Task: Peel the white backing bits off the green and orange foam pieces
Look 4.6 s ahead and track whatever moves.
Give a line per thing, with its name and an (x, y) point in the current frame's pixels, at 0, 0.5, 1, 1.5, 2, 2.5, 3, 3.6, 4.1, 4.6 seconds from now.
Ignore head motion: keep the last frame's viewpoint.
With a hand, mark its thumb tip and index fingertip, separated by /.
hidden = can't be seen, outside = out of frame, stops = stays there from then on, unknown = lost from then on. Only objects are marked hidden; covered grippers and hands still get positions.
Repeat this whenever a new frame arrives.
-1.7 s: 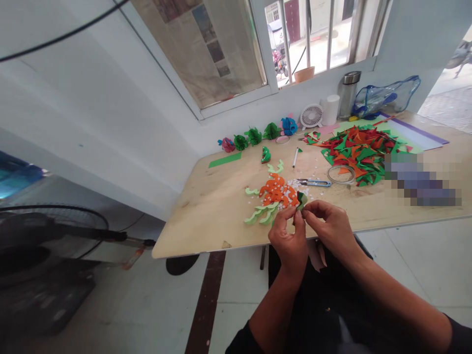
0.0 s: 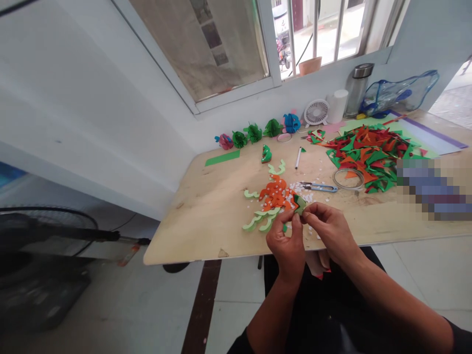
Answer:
layered green wavy foam piece: (299, 205) (293, 203) (299, 214) (302, 211) (302, 213) (303, 214) (307, 217) (313, 222) (318, 228) (319, 233)
left hand: (296, 216)/(297, 214) (291, 210)/(291, 210) (295, 212)/(295, 214) (296, 209)/(295, 208) (296, 197)/(294, 197) (297, 199)/(295, 199) (298, 206)/(301, 203) (299, 204)/(302, 209) (303, 211)/(306, 213) (304, 217)/(309, 215)
right hand: (301, 212)/(304, 220) (298, 213)/(301, 219) (300, 205)/(298, 204) (300, 203)/(300, 207) (301, 206)/(300, 211) (299, 204)/(301, 210) (305, 206)/(303, 207) (306, 210)/(305, 214) (308, 213)/(308, 217) (308, 215)/(310, 220)

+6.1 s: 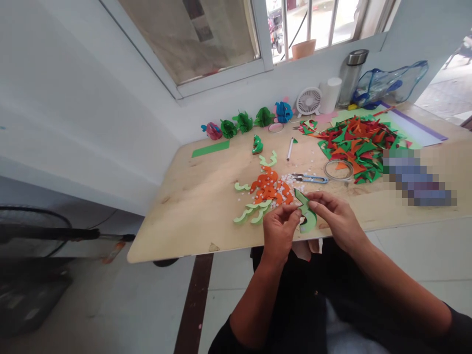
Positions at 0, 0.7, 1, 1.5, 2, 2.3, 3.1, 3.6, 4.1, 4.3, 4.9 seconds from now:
layered green wavy foam piece: (305, 212) (304, 214) (302, 210) (304, 201) (303, 198) (303, 199) (302, 201) (301, 199) (303, 198) stops
left hand: (303, 212)/(302, 210) (299, 214)/(302, 213) (298, 210)/(300, 210) (300, 209)/(301, 212) (300, 208)/(301, 210) (300, 208)/(301, 209) (298, 207)/(301, 211) (297, 206)/(300, 210) (297, 205)/(301, 208) (298, 204)/(301, 208) (300, 204)/(302, 206)
right hand: (307, 204)/(305, 203) (305, 212)/(306, 218) (303, 208)/(313, 218) (306, 203)/(309, 212) (305, 201)/(309, 212) (306, 202)/(307, 209) (305, 202)/(308, 211) (304, 202)/(306, 210) stops

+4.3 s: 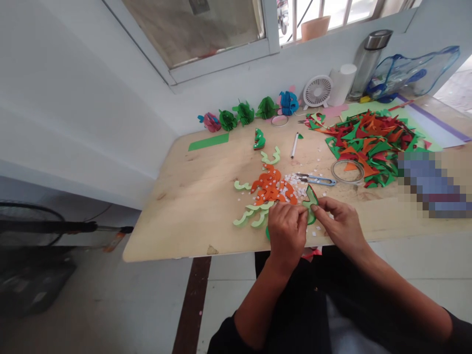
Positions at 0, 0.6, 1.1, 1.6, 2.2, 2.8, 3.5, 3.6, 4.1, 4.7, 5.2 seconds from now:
layered green wavy foam piece: (310, 204) (312, 203) (312, 204) (312, 203) (313, 206) (321, 200) (315, 202) (315, 201) (317, 198) stops
left hand: (305, 212)/(308, 216) (308, 213)/(310, 215) (305, 212)/(308, 217) (307, 213)/(309, 218) (295, 208)/(297, 207) (294, 211)/(297, 208) (308, 217)/(305, 213) (308, 218)/(304, 213) (305, 214)/(305, 208) (304, 215)/(306, 210) (304, 214)/(309, 215)
right hand: (313, 207)/(316, 216) (312, 206)/(316, 215) (311, 207)/(313, 214) (311, 208)/(316, 218) (314, 205)/(315, 211) (323, 199)/(320, 202) (320, 200)/(318, 205) (322, 202)/(316, 203) (308, 214)/(308, 212) (310, 211)/(310, 214) (308, 213)/(310, 216)

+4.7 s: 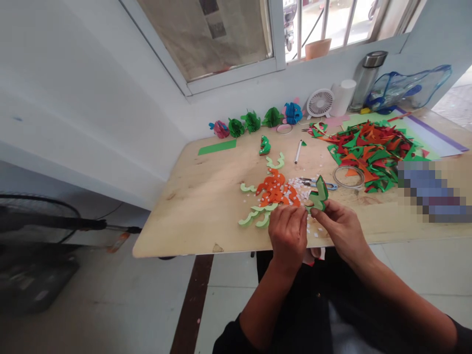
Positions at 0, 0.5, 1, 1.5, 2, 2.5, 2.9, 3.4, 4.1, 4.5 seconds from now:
layered green wavy foam piece: (319, 197) (317, 197) (317, 200) (318, 202) (317, 204) (317, 205) (321, 204) (314, 202) (311, 202) (326, 195)
left hand: (305, 213)/(308, 209) (305, 213)/(310, 214) (307, 213)/(309, 213) (307, 214)/(309, 214) (307, 217)/(308, 214) (308, 218)/(308, 216) (304, 218)/(308, 214) (303, 216)/(307, 218) (298, 216)/(303, 221) (302, 217)/(305, 222)
right hand: (311, 209)/(311, 213) (309, 211)/(311, 215) (308, 214)/(311, 218) (311, 216)/(308, 218) (310, 216)/(308, 220) (310, 217)/(308, 221) (313, 217)/(311, 220) (312, 213)/(315, 221) (308, 214)/(310, 218) (317, 210)/(322, 215)

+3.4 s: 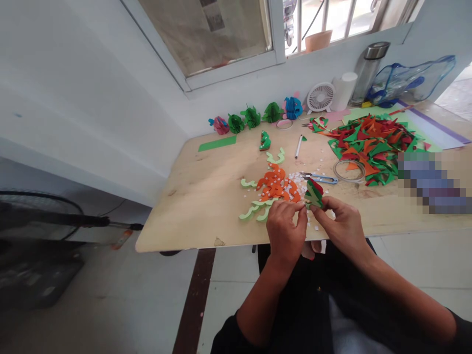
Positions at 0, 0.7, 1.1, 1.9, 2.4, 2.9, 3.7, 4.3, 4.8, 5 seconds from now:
layered green wavy foam piece: (314, 195) (311, 195) (326, 188) (325, 207) (311, 215) (312, 219) (314, 208) (328, 203) (333, 202) (327, 199)
light green wavy foam piece: (281, 157) (281, 157) (281, 157) (281, 157) (281, 157) (281, 157) (281, 157) (280, 156) (289, 153) (310, 190)
left hand: (303, 209)/(307, 210) (298, 209)/(303, 214) (303, 210)/(305, 215) (316, 208)/(315, 202) (310, 213)/(309, 212) (309, 219)/(311, 218) (310, 205)/(311, 203) (283, 151)/(278, 149) (288, 151)/(286, 152) (308, 183)/(304, 182)
right hand: (312, 206)/(315, 214) (308, 207)/(310, 211) (318, 202)/(323, 208) (319, 222)/(321, 226) (312, 232)/(314, 238) (319, 212)/(317, 217) (312, 206)/(314, 211) (328, 198)/(328, 207) (334, 196)/(333, 203) (327, 195)/(331, 203)

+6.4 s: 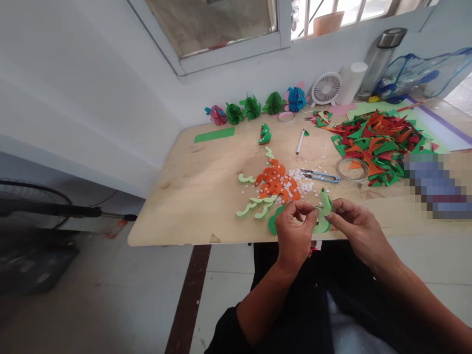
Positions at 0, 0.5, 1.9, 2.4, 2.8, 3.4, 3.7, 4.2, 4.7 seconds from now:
layered green wavy foam piece: (324, 212) (322, 213) (317, 219) (315, 218) (316, 217) (316, 218) (320, 228) (326, 246) (327, 242)
light green wavy foam piece: (323, 212) (322, 213) (318, 219) (316, 218) (316, 217) (317, 219) (321, 230) (327, 248) (328, 243)
left hand: (316, 211)/(314, 213) (316, 210)/(313, 211) (314, 216)/(312, 200) (312, 215)/(312, 200) (311, 213)/(311, 199) (312, 216)/(311, 201) (315, 223)/(314, 207) (322, 242)/(321, 222) (324, 239)/(320, 221)
right hand: (321, 216)/(325, 219) (321, 215)/(326, 219) (321, 203)/(322, 215) (318, 200)/(321, 214) (318, 200)/(319, 213) (316, 205)/(319, 217) (320, 208)/(320, 217) (326, 222)/(325, 229) (338, 226)/(330, 232)

